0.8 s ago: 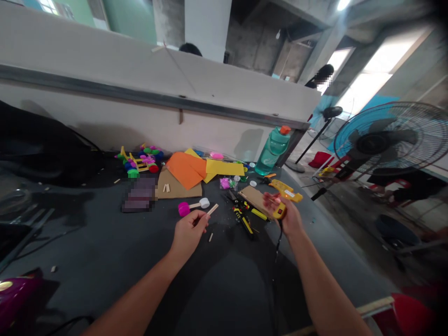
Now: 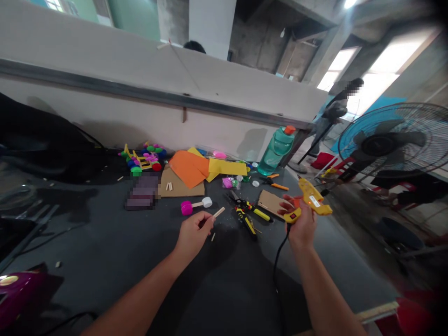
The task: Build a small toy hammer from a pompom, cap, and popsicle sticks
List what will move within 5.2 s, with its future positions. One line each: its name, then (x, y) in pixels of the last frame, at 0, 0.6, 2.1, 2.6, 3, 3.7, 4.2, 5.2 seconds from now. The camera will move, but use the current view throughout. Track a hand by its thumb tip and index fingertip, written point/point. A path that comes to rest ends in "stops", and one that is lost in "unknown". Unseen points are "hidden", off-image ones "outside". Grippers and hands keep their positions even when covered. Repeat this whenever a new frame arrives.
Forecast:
yellow hot glue gun: (309, 200) (253, 211) (235, 229) (235, 229) (236, 228) (240, 224) stops
wooden popsicle sticks: (218, 214) (230, 225) (208, 205) stops
left hand: (214, 219)/(214, 224) (226, 228)/(226, 237) (204, 210)/(206, 213) stops
right hand: (297, 201)/(294, 199) (235, 221)/(242, 210) (223, 241)/(224, 245) (224, 241)/(226, 248) (225, 239)/(227, 245) (229, 234)/(231, 239) (229, 236)/(230, 242) (229, 235)/(231, 245)

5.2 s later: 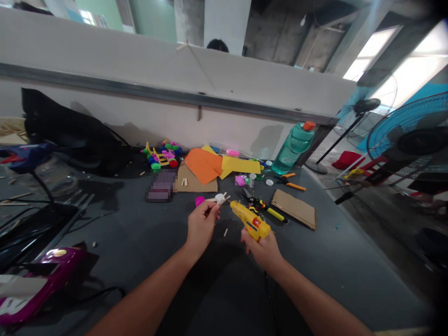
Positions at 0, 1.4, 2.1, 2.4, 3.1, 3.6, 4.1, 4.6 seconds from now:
yellow hot glue gun: (252, 222) (260, 217) (306, 196) (303, 205) (299, 212) stops
wooden popsicle sticks: (222, 201) (218, 199) (219, 199) (220, 200) (240, 220) stops
left hand: (219, 205)/(220, 208) (217, 204)/(219, 209) (216, 203)/(219, 209) (216, 203)/(219, 209) (234, 221)/(235, 229) stops
right hand: (242, 231)/(243, 241) (247, 226)/(247, 231) (294, 202)/(295, 204) (296, 213)/(305, 209) (257, 217)/(251, 210) (248, 225)/(246, 213) (248, 224)/(247, 218) (248, 224)/(247, 221)

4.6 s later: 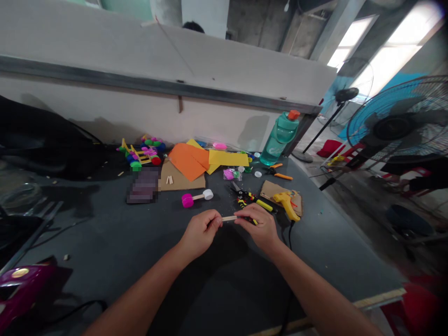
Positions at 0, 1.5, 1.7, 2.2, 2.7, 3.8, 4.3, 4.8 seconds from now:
left hand: (221, 219)/(221, 229) (222, 213)/(220, 223) (222, 214)/(220, 223) (221, 217)/(222, 222) (221, 219)/(221, 228) (220, 217)/(224, 211) (219, 220)/(225, 219) (219, 218)/(225, 219)

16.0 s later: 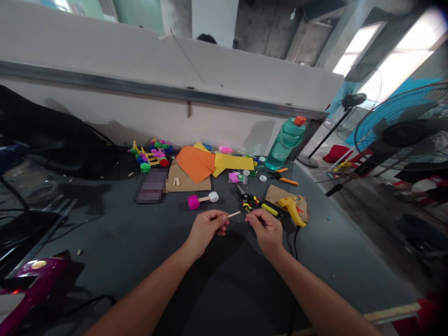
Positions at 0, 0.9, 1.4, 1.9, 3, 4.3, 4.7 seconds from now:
wooden popsicle sticks: (232, 215) (232, 222) (218, 209) (215, 206) (210, 202) stops
yellow and black snips: (248, 207) (248, 207) (248, 207) (248, 207) (239, 222) stops
left hand: (230, 216)/(229, 218) (233, 226)/(236, 220) (218, 211)/(218, 209) (215, 207)/(215, 205) (212, 204)/(211, 201) stops
right hand: (248, 215)/(246, 219) (238, 223)/(236, 221) (280, 203)/(294, 198) (269, 205)/(280, 196) (250, 237)/(243, 216) stops

